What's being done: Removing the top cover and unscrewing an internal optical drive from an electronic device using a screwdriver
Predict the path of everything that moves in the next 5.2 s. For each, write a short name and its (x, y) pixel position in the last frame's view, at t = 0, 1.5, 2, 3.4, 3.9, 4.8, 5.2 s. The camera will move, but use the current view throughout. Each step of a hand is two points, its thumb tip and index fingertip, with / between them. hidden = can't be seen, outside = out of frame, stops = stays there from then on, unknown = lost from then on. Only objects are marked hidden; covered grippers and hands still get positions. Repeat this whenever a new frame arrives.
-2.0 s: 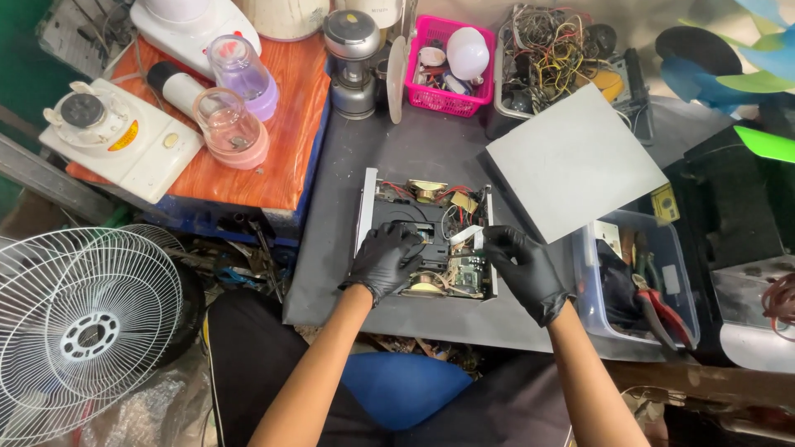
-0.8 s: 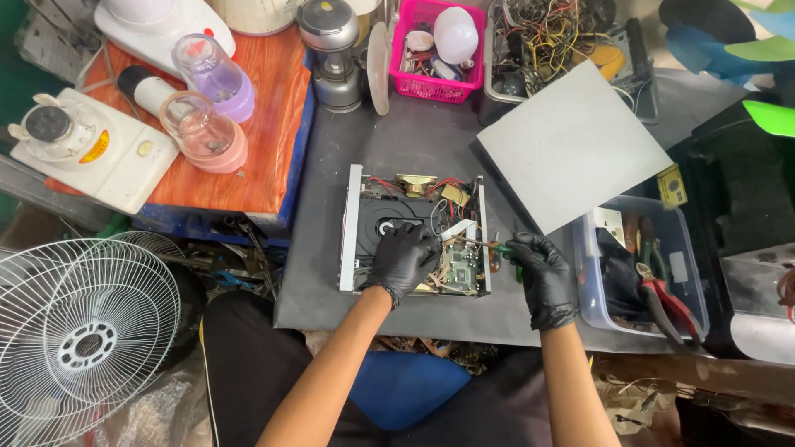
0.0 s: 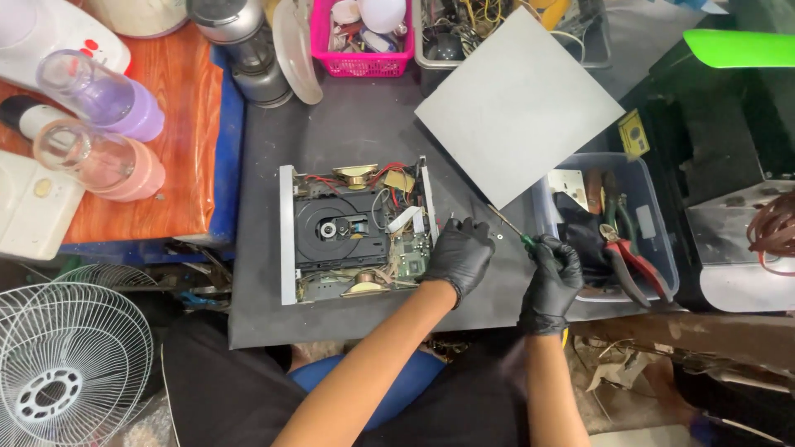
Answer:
green-handled screwdriver: (524, 238) (460, 216) (392, 191) (410, 194) (402, 188) (401, 181) (390, 185)
left hand: (484, 247)/(482, 249) (384, 215)/(376, 197) (305, 228)/(273, 191) (420, 256)/(418, 223) (418, 266)/(415, 228) stops
right hand: (533, 243)/(544, 242) (477, 218)/(482, 216) (410, 188)/(409, 182) (413, 183)/(423, 173) (399, 181)/(401, 170) (404, 181)/(405, 173) (387, 188)/(388, 169)

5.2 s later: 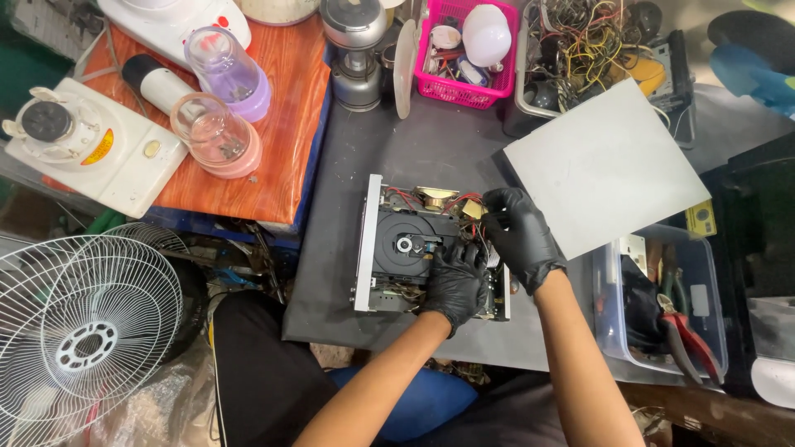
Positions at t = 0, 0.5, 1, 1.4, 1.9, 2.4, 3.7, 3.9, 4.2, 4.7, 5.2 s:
left hand: (483, 293)/(487, 255) (483, 287)/(484, 254) (475, 277)/(472, 255) (471, 274)/(467, 243) (473, 277)/(466, 257) stops
right hand: (483, 218)/(486, 201) (461, 205)/(472, 194) (466, 200)/(475, 195) (455, 199)/(484, 186) (471, 201)/(490, 187) (479, 205)/(495, 202) (474, 215)/(481, 181) (476, 218)/(489, 188) (469, 215)/(475, 184) (471, 213)/(479, 193) (460, 213)/(479, 211)

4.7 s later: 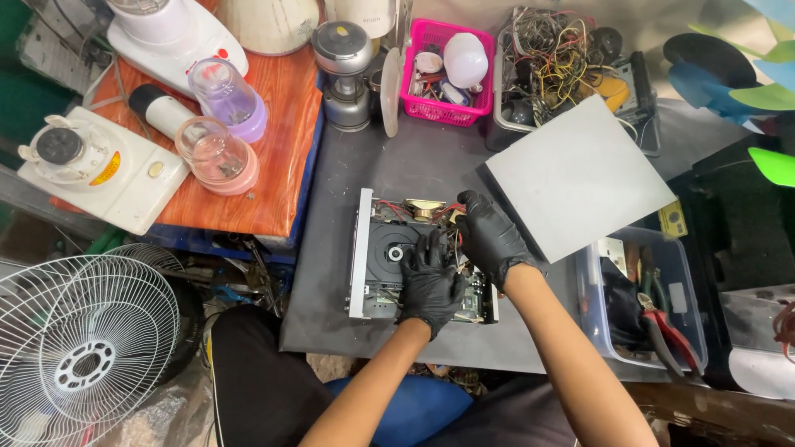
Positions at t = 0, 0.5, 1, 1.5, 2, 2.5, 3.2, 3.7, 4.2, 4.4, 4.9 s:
right hand: (458, 221)/(464, 202) (447, 221)/(465, 218) (465, 219)/(474, 213) (459, 220)/(474, 213) (457, 219)/(471, 214) (456, 221)/(470, 212) (461, 221)/(468, 212) (462, 221)/(474, 215) (459, 216)/(474, 214) (458, 219)/(465, 208) (463, 220)/(465, 209)

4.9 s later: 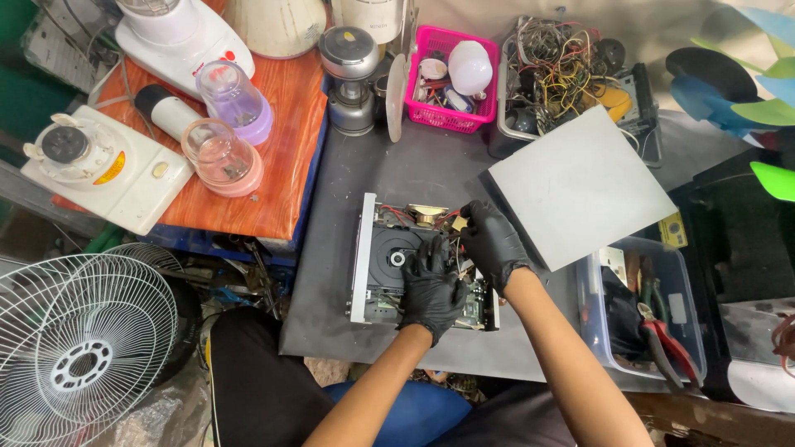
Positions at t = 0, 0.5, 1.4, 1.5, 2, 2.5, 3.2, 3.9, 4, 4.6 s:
green-handled screwdriver: hidden hidden (489, 227) (489, 219) (476, 239) (478, 240) (479, 239) (537, 254) (553, 262) (578, 295)
left hand: (461, 288)/(459, 263) (461, 289)/(460, 261) (463, 288)/(460, 266) (463, 289)/(460, 266) (462, 293)/(458, 268) (446, 246)/(439, 238) (448, 240)/(441, 236) (524, 263)/(521, 261) (537, 271)/(535, 268) (557, 297)/(556, 294)
right hand: (464, 226)/(466, 216) (463, 229)/(473, 226) (485, 227)/(491, 221) (496, 227)/(498, 217) (458, 251)/(467, 253) (464, 252)/(468, 253) (462, 250)/(465, 252) (522, 254)/(520, 260) (538, 266)/(538, 269) (560, 298)/(562, 298)

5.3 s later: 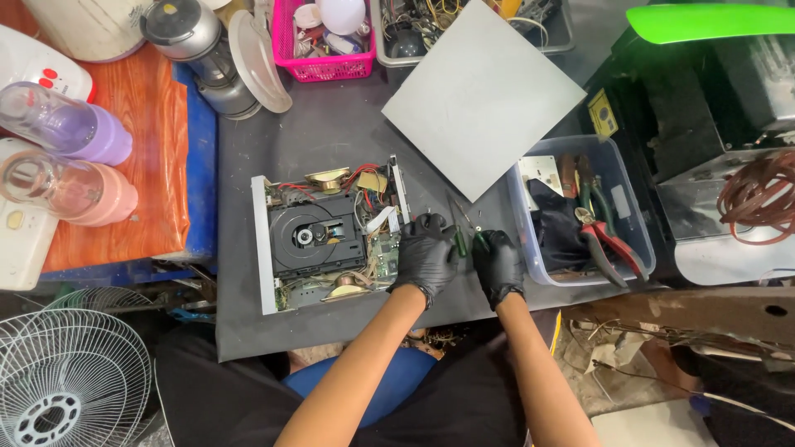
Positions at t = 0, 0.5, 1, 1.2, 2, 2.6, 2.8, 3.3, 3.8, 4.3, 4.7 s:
green-handled screwdriver: (478, 236) (476, 237) (386, 233) (349, 231) (328, 205) (335, 202) (342, 204) (340, 208) (343, 208) (345, 205) (328, 206)
left hand: (451, 254)/(452, 239) (449, 242)/(445, 214) (349, 227)/(349, 215) (318, 232)/(313, 222) (293, 254)/(291, 236) (296, 253)/(293, 239) (298, 253)/(296, 233) (300, 255)/(301, 228) (314, 240)/(304, 231) (310, 243)/(297, 227) (305, 242)/(301, 234)
right hand: (476, 238)/(480, 244) (476, 246)/(481, 247) (380, 238)/(382, 229) (346, 238)/(349, 217) (340, 195)/(338, 185) (341, 191)/(341, 182) (349, 190)/(350, 182) (348, 196)/(348, 186) (350, 195)/(349, 185) (354, 194)/(354, 183) (337, 195)/(335, 185)

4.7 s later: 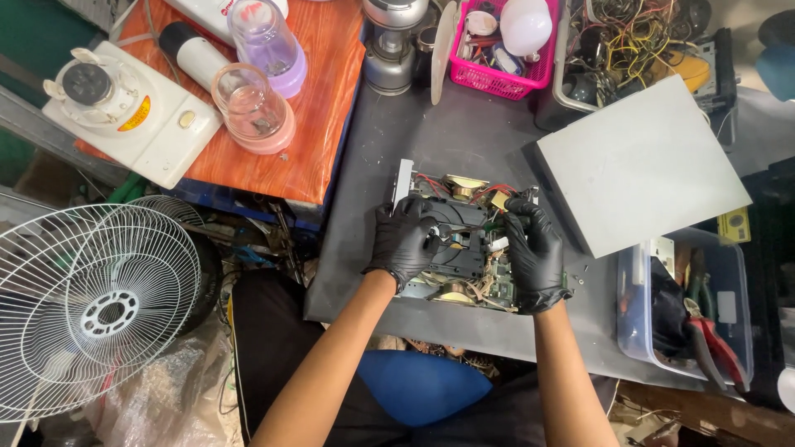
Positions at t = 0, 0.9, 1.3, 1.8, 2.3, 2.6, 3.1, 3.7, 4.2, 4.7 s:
green-handled screwdriver: (496, 220) (475, 223) (473, 222) (521, 235) (515, 241) stops
left hand: (433, 240)/(431, 230) (437, 242)/(438, 232) (438, 242)/(438, 233) (440, 241)/(442, 231) (437, 240)/(440, 230) (446, 234)/(439, 229) (445, 236)/(439, 228) (455, 253)/(448, 236) (442, 281)/(451, 245) (446, 273)/(445, 249)
right hand: (511, 214)/(511, 204) (485, 209)/(485, 200) (480, 206)/(482, 196) (555, 229)/(555, 226) (549, 234)/(552, 233) stops

